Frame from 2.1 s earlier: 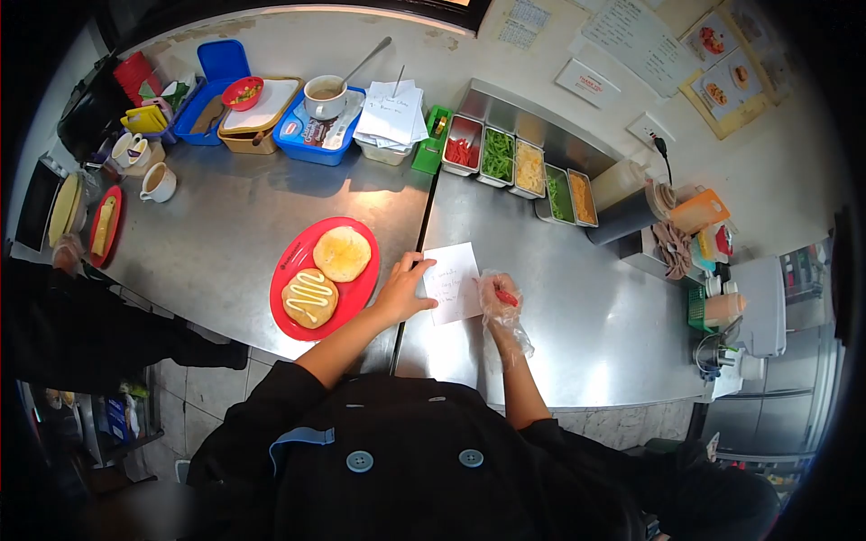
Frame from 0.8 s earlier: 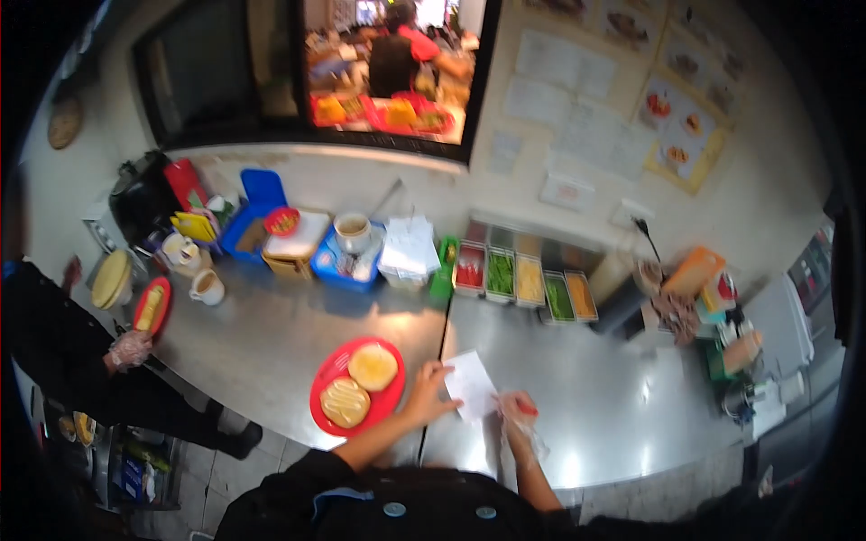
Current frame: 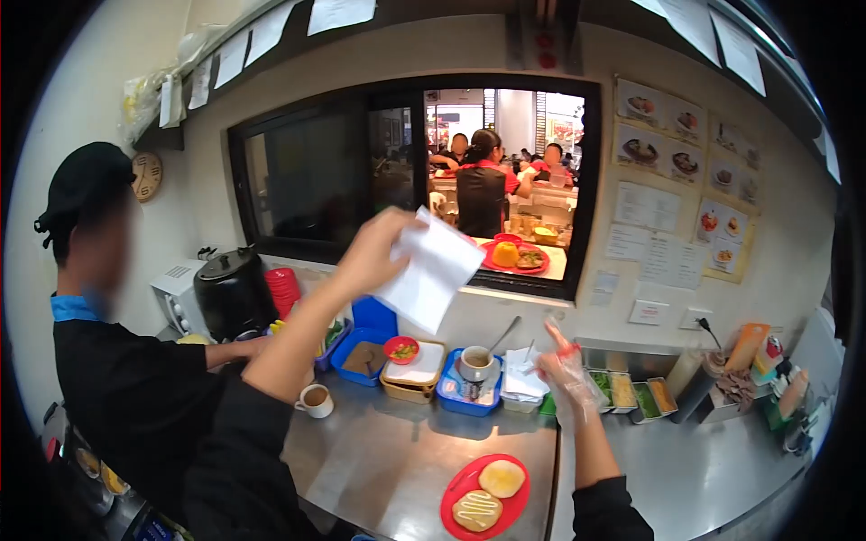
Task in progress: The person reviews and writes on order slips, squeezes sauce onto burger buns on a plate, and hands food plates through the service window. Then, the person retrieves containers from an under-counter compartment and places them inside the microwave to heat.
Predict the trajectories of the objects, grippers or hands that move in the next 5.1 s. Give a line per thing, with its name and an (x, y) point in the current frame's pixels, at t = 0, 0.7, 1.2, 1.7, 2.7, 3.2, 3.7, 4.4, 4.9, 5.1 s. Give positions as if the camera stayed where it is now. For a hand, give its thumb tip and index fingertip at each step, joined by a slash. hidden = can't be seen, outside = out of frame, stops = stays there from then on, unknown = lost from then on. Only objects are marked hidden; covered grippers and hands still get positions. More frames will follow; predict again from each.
handwritten white order slip: (430, 270) outside outside (548, 397) (517, 375) (501, 154) (396, 389) (384, 505) (400, 513) (399, 511)
white order slip: (341, 14) (341, 14) (490, 185) (586, 358) (608, 491) (608, 489) (604, 494) (598, 493) stops
small white order slip: hidden hidden hidden (564, 277) (531, 323) (583, 111) (448, 266) (400, 468) (395, 461) (363, 435)
red pen: (564, 354) (609, 487) (605, 491) (607, 451) (629, 505) (626, 504) (626, 506) (622, 503) stops
left hand: (406, 253)/(422, 225) outside outside (545, 367)/(542, 364) (526, 323)/(525, 322) (564, 79)/(564, 82) (424, 310)/(424, 317) (372, 453)/(374, 466) (409, 493)/(402, 494) (402, 488)/(394, 485)
right hand: (542, 363)/(548, 330) (592, 488)/(592, 482) (596, 495)/(595, 488) (595, 428)/(581, 416) (622, 491)/(625, 489) (616, 497)/(624, 494) (620, 492)/(624, 486) (613, 489)/(617, 484) stops

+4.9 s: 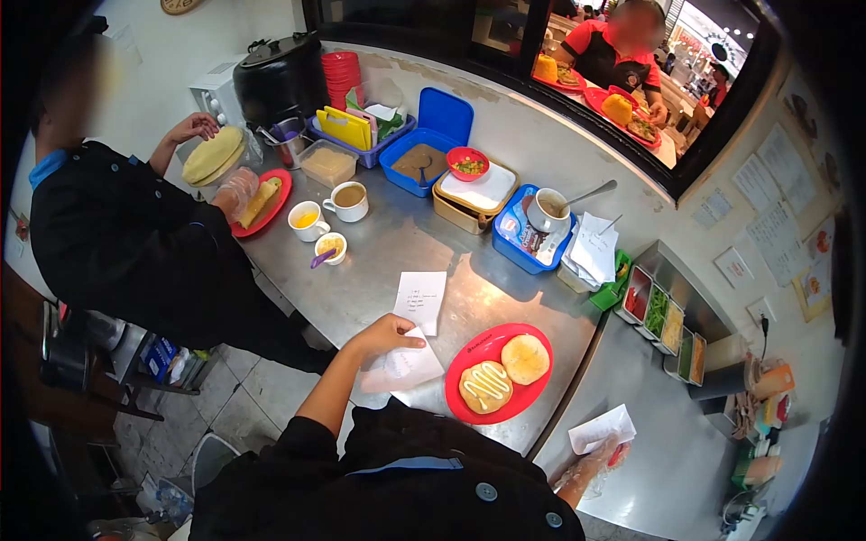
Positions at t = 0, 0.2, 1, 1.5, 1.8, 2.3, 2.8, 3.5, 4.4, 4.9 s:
handwritten white order slip: (403, 365) (403, 360) (416, 312) (550, 286) (612, 260) (646, 208) (625, 226) (576, 276) (622, 141) hidden
white order slip: (602, 429) (600, 429) (603, 428) (606, 428) (603, 429) (603, 429) (607, 429) (622, 274) hidden hidden
small white order slip: (419, 300) (391, 252) (451, 229) hidden hidden hidden hidden hidden hidden hidden
red pen: (617, 456) (616, 453) (617, 452) (618, 453) (615, 455) (616, 453) (617, 454) (649, 287) (686, 269) (627, 367)
left hand: (423, 343)/(414, 341) (417, 333)/(409, 326) (433, 287)/(427, 277) (558, 251)/(561, 231) (623, 232)/(622, 234) (637, 219)/(637, 200) (617, 227)/(624, 209) (608, 262)/(598, 256) (634, 110)/(634, 92) unknown
right hand: (620, 434)/(624, 430) (618, 433)/(622, 428) (618, 434)/(620, 430) (622, 432)/(621, 431) (621, 433)/(619, 434) (620, 432)/(620, 432) (624, 433)/(623, 430) (640, 262)/(638, 258) (676, 249)/(683, 246) (617, 350)/(625, 340)

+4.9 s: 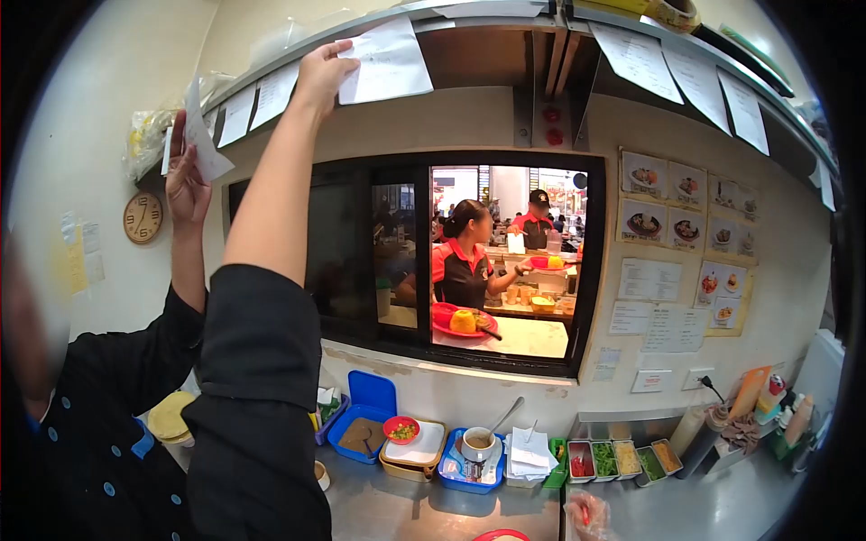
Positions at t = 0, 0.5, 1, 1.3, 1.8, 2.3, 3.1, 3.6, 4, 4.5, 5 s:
handwritten white order slip: (386, 65) (372, 62) (366, 61) (411, 52) (497, 46) (500, 42) (780, 351) (721, 453) (651, 299) (597, 74) (769, 148)
white order slip: (636, 61) (636, 61) (636, 61) (636, 61) (636, 61) (636, 61) (636, 61) (636, 61) (636, 61) (592, 44) (725, 97)
white order slip: (697, 88) (697, 88) (697, 88) (697, 88) (697, 88) (697, 88) (697, 88) (697, 88) (697, 88) (758, 120) (760, 112)
white order slip: (744, 114) (744, 114) (744, 114) (744, 114) (744, 114) (744, 114) (722, 94) (800, 141) (796, 151) stops
red pen: (585, 514) hidden hidden hidden hidden outside (773, 136) hidden (823, 183) (808, 180) hidden
left hand: (360, 57)/(357, 43) (358, 57)/(364, 52) (353, 44)/(344, 38) (395, 24)/(367, 11) (475, 52)/(448, 23) (466, 41)/(465, 27) (779, 303)/(791, 297) (717, 408)/(729, 396) (687, 210)/(655, 203) (614, 33)/(622, 42) (789, 140)/(782, 135)
right hand: (569, 509)/(573, 500) outside outside outside outside outside (751, 126)/(745, 131) unknown

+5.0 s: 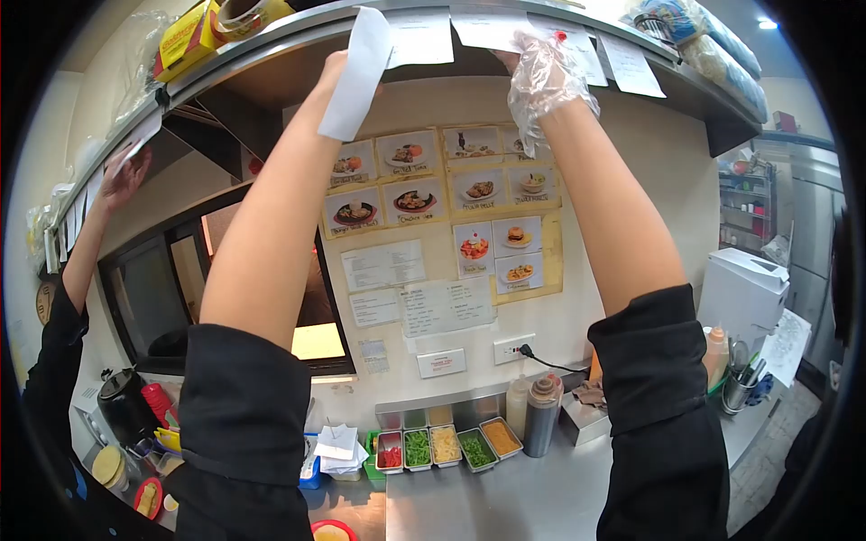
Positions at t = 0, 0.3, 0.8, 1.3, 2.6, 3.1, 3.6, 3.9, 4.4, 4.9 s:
handwritten white order slip: (356, 74) (383, 76) (366, 117) (321, 60) (156, 131) (252, 131) (224, 99) (236, 75) (248, 88) (238, 82)
white order slip: (419, 38) (431, 41) (321, 62) stops
white order slip: (490, 28) (408, 41) stops
red pen: (560, 37) (564, 84) (460, 178) (497, 170) (601, 448) (611, 488) (603, 492) (610, 498) (604, 498) (596, 500)
left hand: (399, 37)/(395, 39) (402, 28)/(401, 45) (356, 29)/(327, 43) (305, 55)/(301, 49) (140, 153)/(141, 151) (220, 154)/(228, 144) (203, 119)/(211, 115) (212, 95)/(223, 89) (223, 103)/(222, 103) (212, 101)/(218, 92)
right hand: (510, 11)/(498, 13) (528, 73)/(509, 75) (397, 180)/(419, 164) (432, 153)/(428, 147) (567, 433)/(573, 421) (590, 475)/(594, 465) (582, 479)/(585, 470) (588, 485)/(587, 474) (587, 494)/(585, 482) (580, 493)/(577, 484)

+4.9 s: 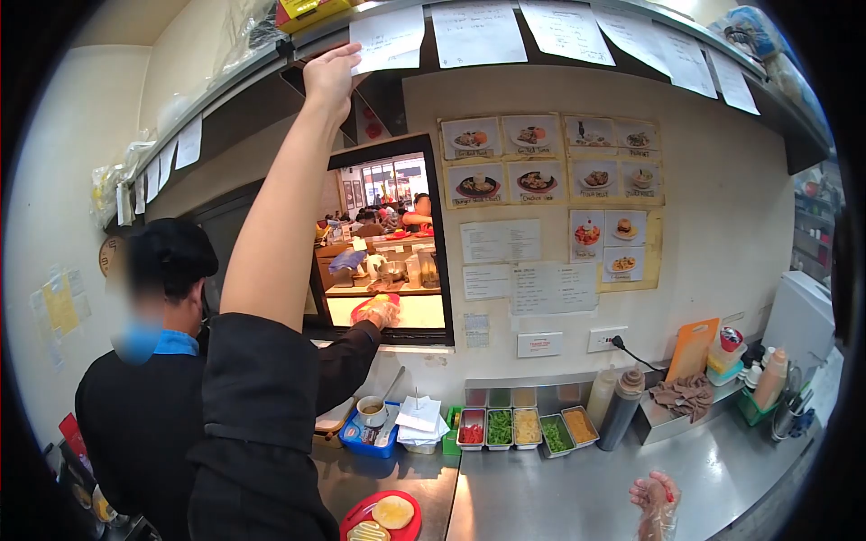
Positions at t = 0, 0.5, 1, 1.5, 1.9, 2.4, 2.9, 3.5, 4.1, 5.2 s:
red pen: (667, 491) (667, 496) (665, 497) (643, 500) (619, 509) (611, 506) (617, 504) (467, 491) (448, 468) (454, 397)
red oval plate with burger buns: (382, 518) (382, 518) (382, 518) (382, 518) (382, 518) (382, 518) (382, 518) (382, 518) (360, 514) (331, 501)
left hand: (358, 53)/(361, 46) (369, 41)/(371, 33) (368, 55)/(365, 42) (260, 493)/(392, 501) outside outside outside (326, 517)/(326, 513) (328, 536)/(330, 537) (300, 519)/(298, 520)
right hand: (657, 481)/(653, 474) (657, 485)/(653, 479) (654, 489)/(650, 482) (632, 493)/(626, 481) (609, 509)/(605, 491) (597, 500)/(593, 488) (606, 481)/(585, 488) (461, 451)/(461, 454) (461, 439)/(454, 449) (459, 457)/(466, 450)

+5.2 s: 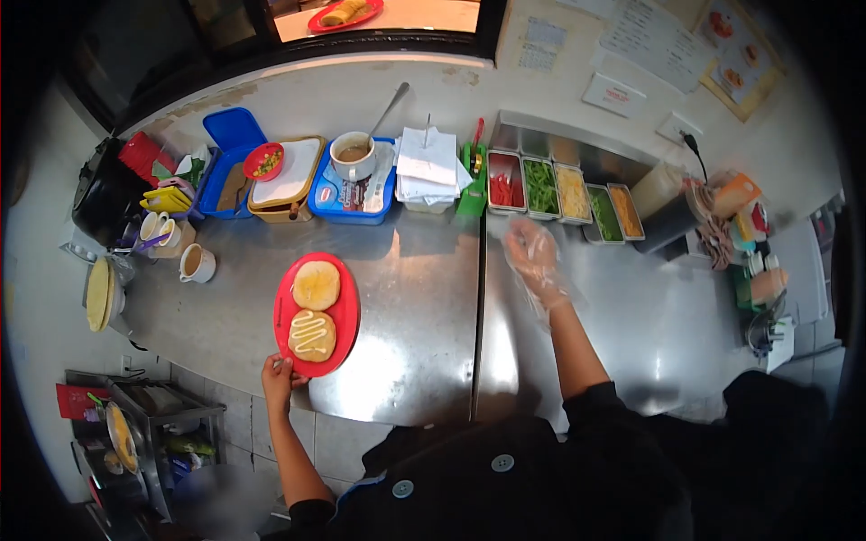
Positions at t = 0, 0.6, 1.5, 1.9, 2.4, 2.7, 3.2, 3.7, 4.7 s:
small purple spoon: (153, 242) (153, 242) (141, 312) (153, 309) (141, 245) (161, 237) (150, 242) (150, 242) hidden
black-framed sliding window pane: hidden hidden (206, 8) (215, 19) (279, 2) (173, 73) (173, 73) hidden hidden
stainless steel fridge door: hidden hidden hidden hidden hidden hidden (275, 386) (194, 396) (209, 389)
left hand: (287, 357)/(285, 357) (300, 442)/(297, 439) (149, 330)/(139, 313) (160, 326)/(156, 317) (139, 263)/(139, 250) (153, 240)/(156, 230) (176, 411)/(167, 400) (184, 444)/(174, 441) (230, 353)/(212, 341)
right hand: (509, 238)/(515, 225) (328, 451)/(314, 440) (255, 36)/(247, 29) (316, 24)/(302, 12) (456, 19)/(448, 2) (329, 100)/(311, 77) (272, 397)/(276, 378) (273, 390)/(272, 381) (234, 338)/(231, 321)

